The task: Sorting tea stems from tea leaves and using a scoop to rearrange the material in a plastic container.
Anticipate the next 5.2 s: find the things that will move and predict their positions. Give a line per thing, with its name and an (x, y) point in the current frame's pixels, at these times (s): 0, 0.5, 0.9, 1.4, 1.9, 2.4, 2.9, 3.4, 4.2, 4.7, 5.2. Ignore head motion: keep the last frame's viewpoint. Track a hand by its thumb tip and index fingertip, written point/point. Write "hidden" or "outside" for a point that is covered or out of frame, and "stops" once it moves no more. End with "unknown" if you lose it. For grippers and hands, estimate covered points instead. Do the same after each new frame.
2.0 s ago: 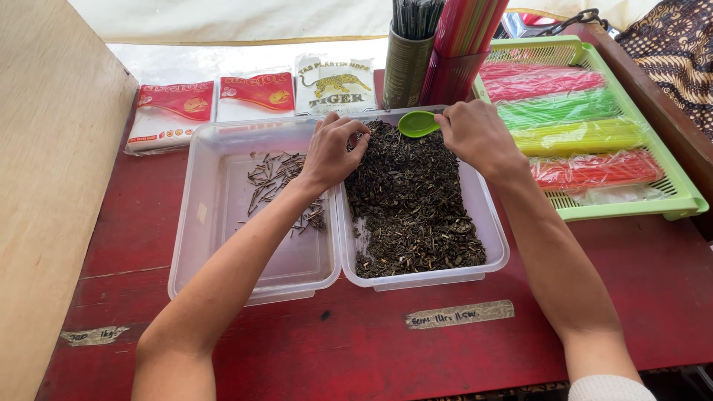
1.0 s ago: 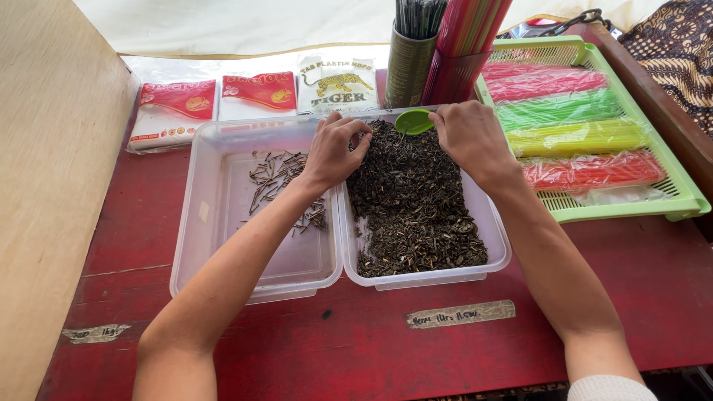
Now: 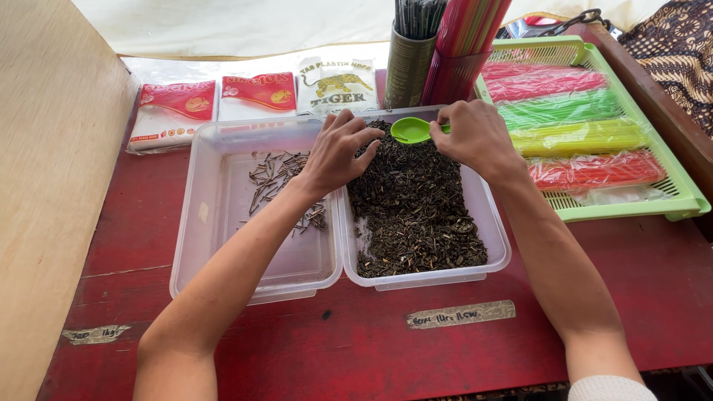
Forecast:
green plastic scoop: (417, 130) (406, 136) (422, 125) (446, 115) (454, 114) (455, 124) (450, 121) (443, 117) (439, 115) (432, 119) (427, 120)
right hand: (435, 124)/(437, 132) (427, 131)/(431, 138) (442, 121)/(445, 127) (459, 102)/(463, 100) (464, 100)/(467, 99) (466, 99)/(478, 114) (465, 99)/(469, 116) (461, 96)/(460, 106) (451, 95)/(453, 101) (443, 100)/(441, 109) (439, 99)/(438, 109)

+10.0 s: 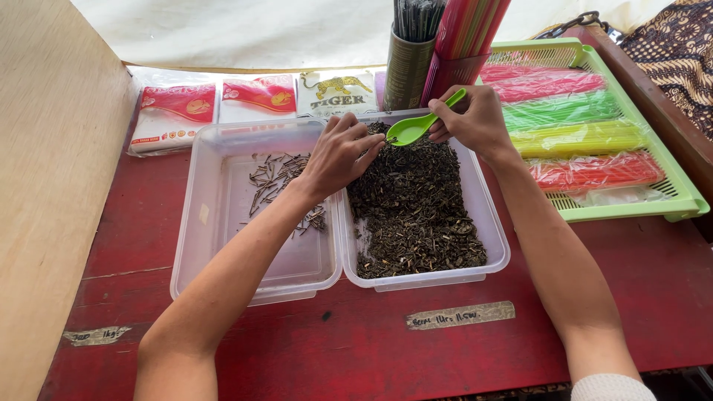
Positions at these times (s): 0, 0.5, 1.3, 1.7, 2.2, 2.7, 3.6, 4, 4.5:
green plastic scoop: (418, 126) (411, 130) (409, 128) (408, 129) (408, 129) (408, 115) (414, 121) (415, 123) (412, 127)
right hand: (432, 103)/(430, 113) (422, 107)/(419, 118) (422, 104)/(420, 116) (421, 106)/(419, 118) (421, 105)/(418, 117) (415, 102)/(416, 109) (430, 95)/(431, 114) (433, 93)/(433, 113) (427, 97)/(430, 116)

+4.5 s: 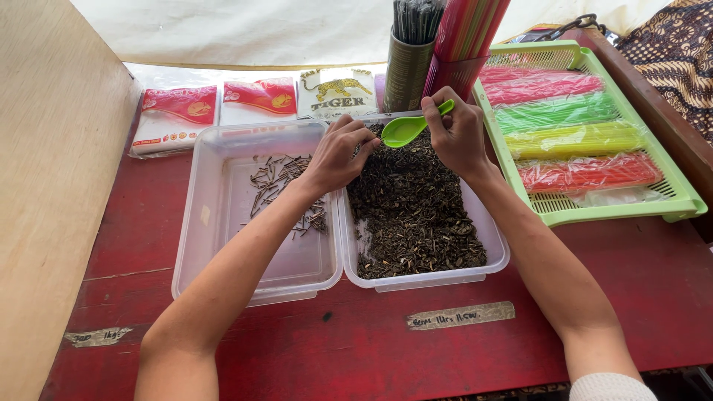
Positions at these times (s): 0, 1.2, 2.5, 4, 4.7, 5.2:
green plastic scoop: (411, 127) (412, 129) (415, 129) (433, 108) (423, 132) (435, 110)
left hand: (378, 142)/(375, 146) (273, 215)/(273, 219) (343, 152)/(342, 151) (367, 152)/(373, 142) (373, 146)/(378, 143) (373, 148)/(377, 147)

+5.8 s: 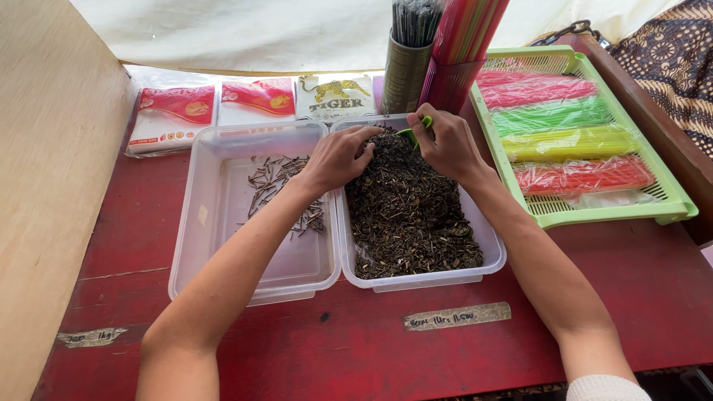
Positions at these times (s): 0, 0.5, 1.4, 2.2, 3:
green plastic scoop: (413, 133) (405, 137) (396, 143) (408, 127) (432, 132)
left hand: (373, 147)/(383, 133) (368, 140)/(380, 129) (395, 154)/(392, 148) (380, 145)/(379, 150) (375, 147)/(377, 147)
right hand: (409, 111)/(419, 130) (410, 117)/(418, 132) (400, 127)/(408, 139) (407, 113)/(418, 121) (428, 136)/(428, 137)

